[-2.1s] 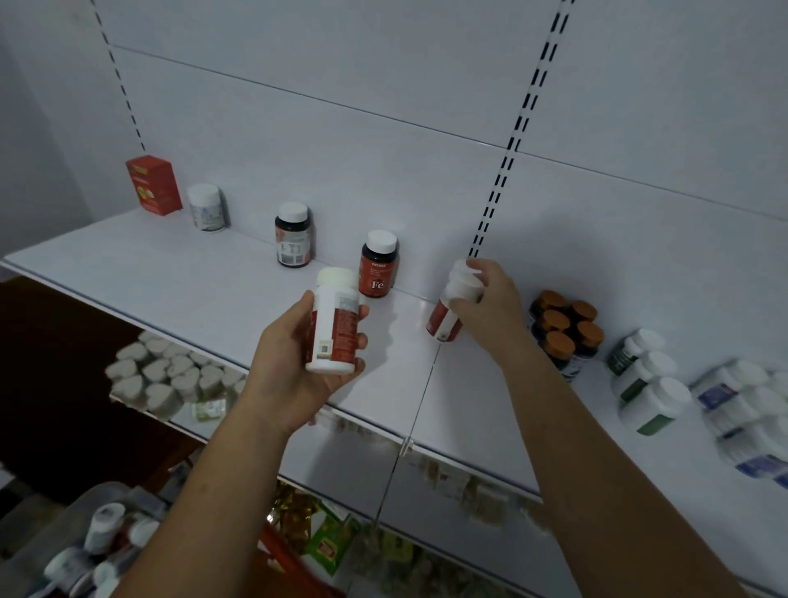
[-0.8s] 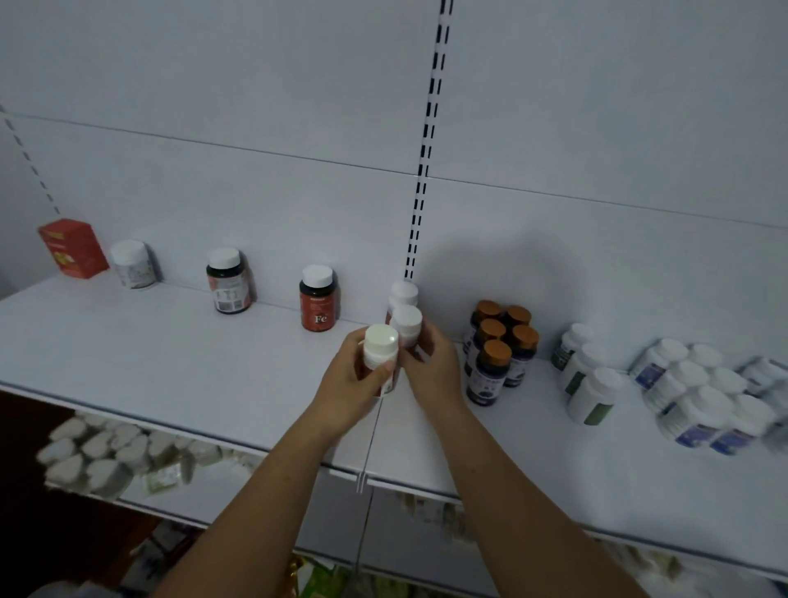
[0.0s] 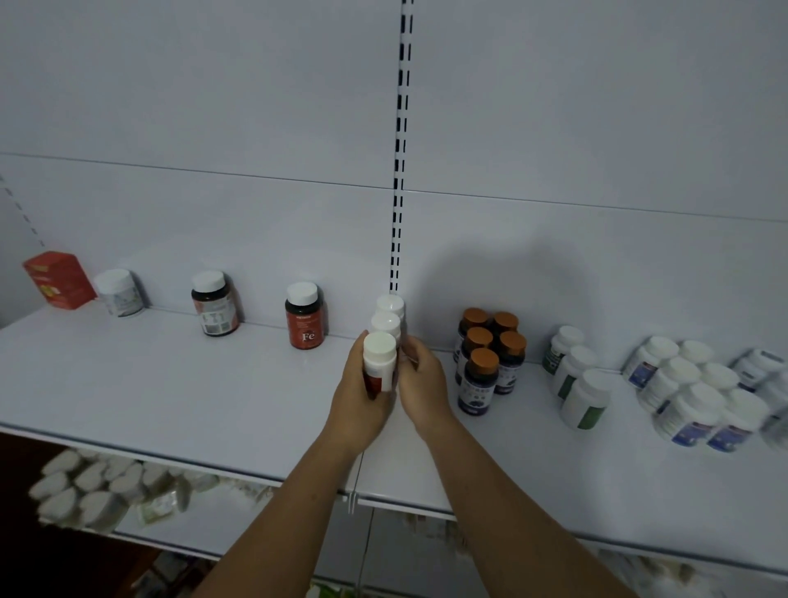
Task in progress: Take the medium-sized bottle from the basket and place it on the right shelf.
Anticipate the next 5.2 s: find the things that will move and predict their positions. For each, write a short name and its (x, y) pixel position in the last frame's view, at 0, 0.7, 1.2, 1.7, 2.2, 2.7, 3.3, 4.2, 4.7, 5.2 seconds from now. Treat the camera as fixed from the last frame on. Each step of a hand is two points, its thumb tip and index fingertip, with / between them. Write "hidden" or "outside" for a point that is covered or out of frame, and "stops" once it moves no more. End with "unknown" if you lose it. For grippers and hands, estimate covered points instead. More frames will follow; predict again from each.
dark bottle with red Fe label: hidden hidden outside outside outside outside outside (254, 381) (295, 369) (292, 364)
white bottle with red label: hidden hidden hidden hidden hidden outside outside (328, 380) (368, 366) (359, 367)
left hand: (396, 390)/(374, 333) (191, 415)/(136, 360) outside outside outside outside outside (248, 359)/(258, 338) (291, 349)/(299, 326) (280, 342)/(307, 324)
right hand: (399, 353)/(387, 337) (214, 423)/(228, 333) outside outside outside outside outside (325, 350)/(327, 330) (387, 321)/(357, 330) (353, 335)/(345, 338)

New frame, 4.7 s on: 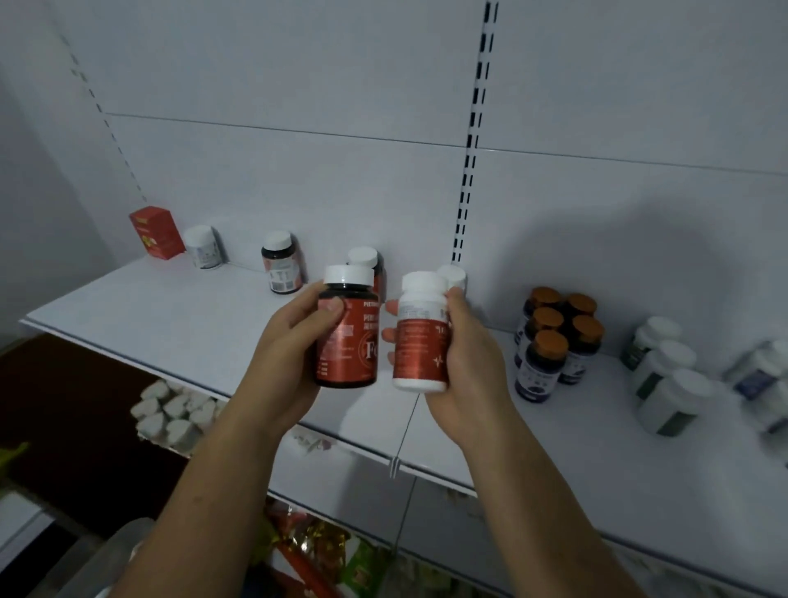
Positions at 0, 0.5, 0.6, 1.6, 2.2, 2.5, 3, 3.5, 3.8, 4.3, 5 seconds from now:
dark bottle with red Fe label: (347, 327) (348, 323) (352, 323) (351, 332) (345, 317) (338, 315) (333, 318) (282, 323) (301, 321) (348, 292) (350, 290)
white bottle with red label: (421, 332) (425, 334) (429, 331) (486, 323) (482, 289) (475, 294) stops
left hand: (345, 306)/(355, 285) (335, 299)/(363, 284) (342, 296)/(367, 285) (338, 310)/(364, 293) (340, 291)/(357, 272) (322, 296)/(345, 267) (331, 296)/(336, 269) (255, 303)/(284, 293) (293, 308)/(293, 285) (354, 309)/(337, 276) (226, 290)/(204, 243)
right hand: (446, 287)/(414, 295) (409, 297)/(400, 301) (430, 301)/(413, 304) (459, 321)/(486, 301) (479, 283)/(491, 274) (477, 288)/(481, 283) (474, 299)/(488, 288) (347, 290)/(367, 259) (338, 311)/(356, 270) (340, 317)/(354, 278) (262, 313)/(273, 268)

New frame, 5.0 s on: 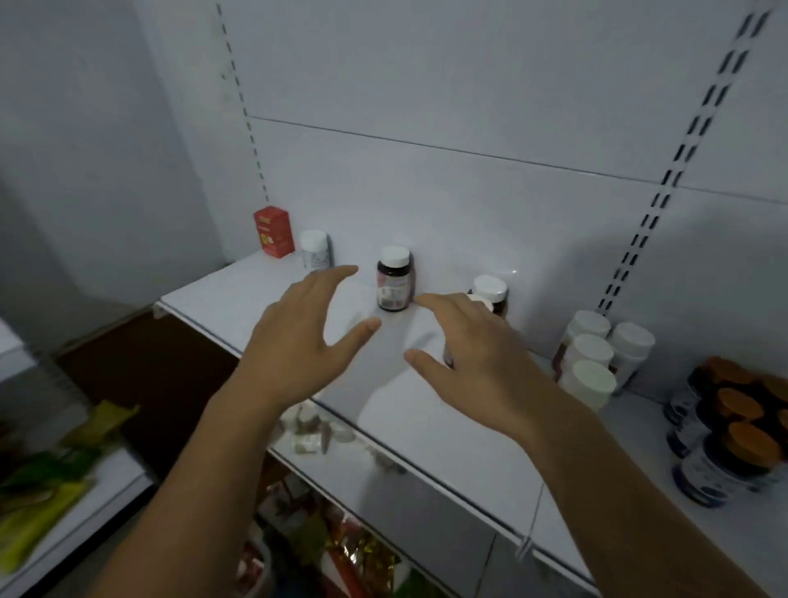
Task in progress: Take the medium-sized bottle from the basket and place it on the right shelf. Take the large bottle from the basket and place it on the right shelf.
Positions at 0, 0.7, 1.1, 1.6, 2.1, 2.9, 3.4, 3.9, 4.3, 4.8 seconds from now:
white jar with grey label: hidden (170, 590) (170, 590) (167, 583) (173, 571) (118, 375) (341, 439) outside (246, 513) (251, 287)
white jar with grey label: hidden (200, 549) (200, 549) (193, 548) (207, 545) (224, 373) (433, 443) (461, 552) (363, 477) (301, 282)
left hand: (375, 318)/(354, 263) outside outside (163, 581)/(156, 594) (179, 576)/(178, 579) (87, 380)/(148, 350) (325, 432)/(377, 386) (272, 569)/(384, 566) (234, 502)/(286, 447) (260, 294)/(251, 267)
right hand: (408, 348)/(419, 297) (52, 589)/(48, 531) (105, 563)/(110, 527) (181, 562)/(194, 537) (182, 556)/(194, 541) (206, 380)/(223, 324) (434, 470)/(436, 398) outside/(469, 501) (367, 517)/(378, 439) (285, 291)/(302, 266)

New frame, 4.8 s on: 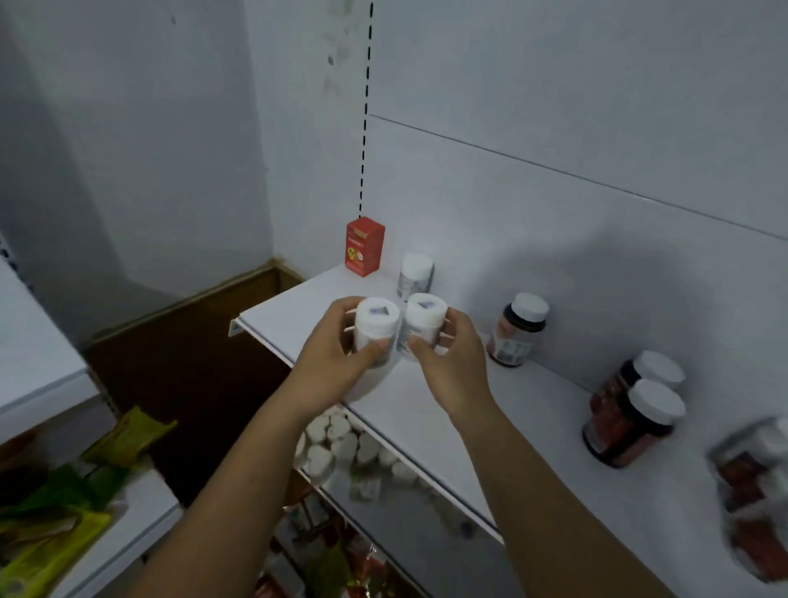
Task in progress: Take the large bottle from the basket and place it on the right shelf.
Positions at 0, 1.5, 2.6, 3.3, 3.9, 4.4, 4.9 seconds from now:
white jar with grey label: (376, 329) (378, 295) stops
white jar with grey label: (421, 324) (399, 285) stops
white jar with grey label: outside outside outside outside outside (151, 528) outside
white bottle with green label: outside outside outside outside outside (229, 505) (356, 521)
left hand: (388, 341)/(375, 304) (381, 289)/(356, 245) outside outside outside (137, 547)/(165, 500) outside/(263, 522)
right hand: (410, 337)/(430, 308) (395, 309)/(412, 277) outside outside outside (221, 510)/(233, 477) (361, 524)/(351, 486)

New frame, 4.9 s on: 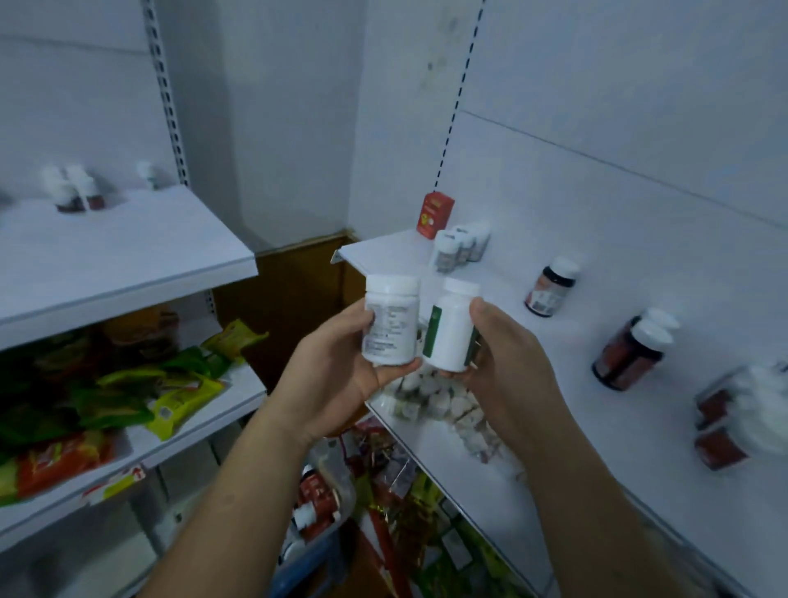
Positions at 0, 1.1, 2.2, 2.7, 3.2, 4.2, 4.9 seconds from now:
white jar with grey label: (390, 319) (525, 326) (503, 249) (496, 250) stops
white bottle with green label: (451, 324) (609, 334) (539, 266) (556, 267) (670, 311) outside outside
left hand: (379, 312)/(414, 295) (561, 312)/(541, 294) (526, 248)/(512, 249) (509, 259)/(505, 255) (588, 312)/(580, 262) outside outside
right hand: (465, 301)/(452, 302) (623, 317)/(603, 304) (542, 256)/(542, 252) (557, 262)/(558, 252) (678, 302)/(664, 294) outside outside

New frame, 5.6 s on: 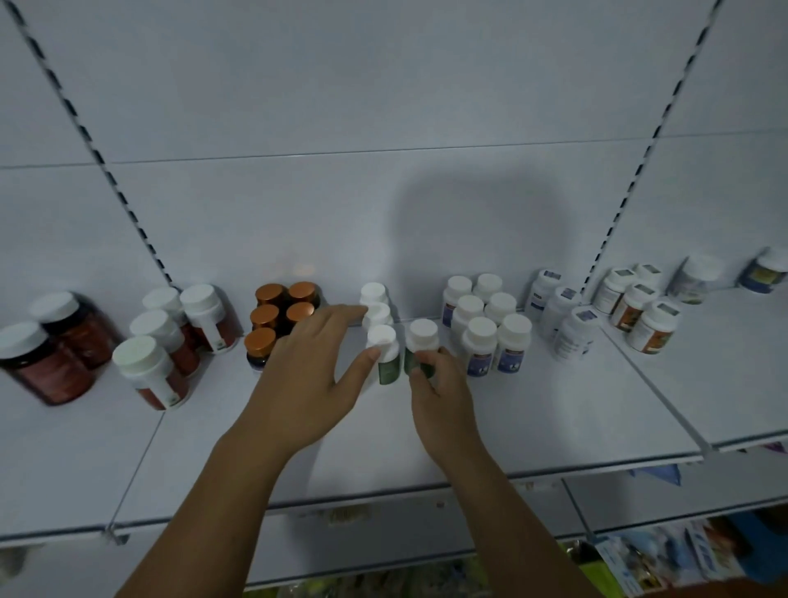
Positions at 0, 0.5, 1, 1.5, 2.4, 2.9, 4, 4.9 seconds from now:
white bottle with green label: (421, 346) (408, 311) (408, 306) (410, 304) hidden hidden hidden hidden
left hand: (375, 347)/(366, 310) (372, 332)/(360, 296) (356, 328)/(342, 294) (260, 349)/(227, 304) outside outside outside outside
right hand: (418, 372)/(409, 370) (416, 325)/(408, 342) (408, 308)/(395, 307) (281, 322)/(300, 252) outside outside outside outside

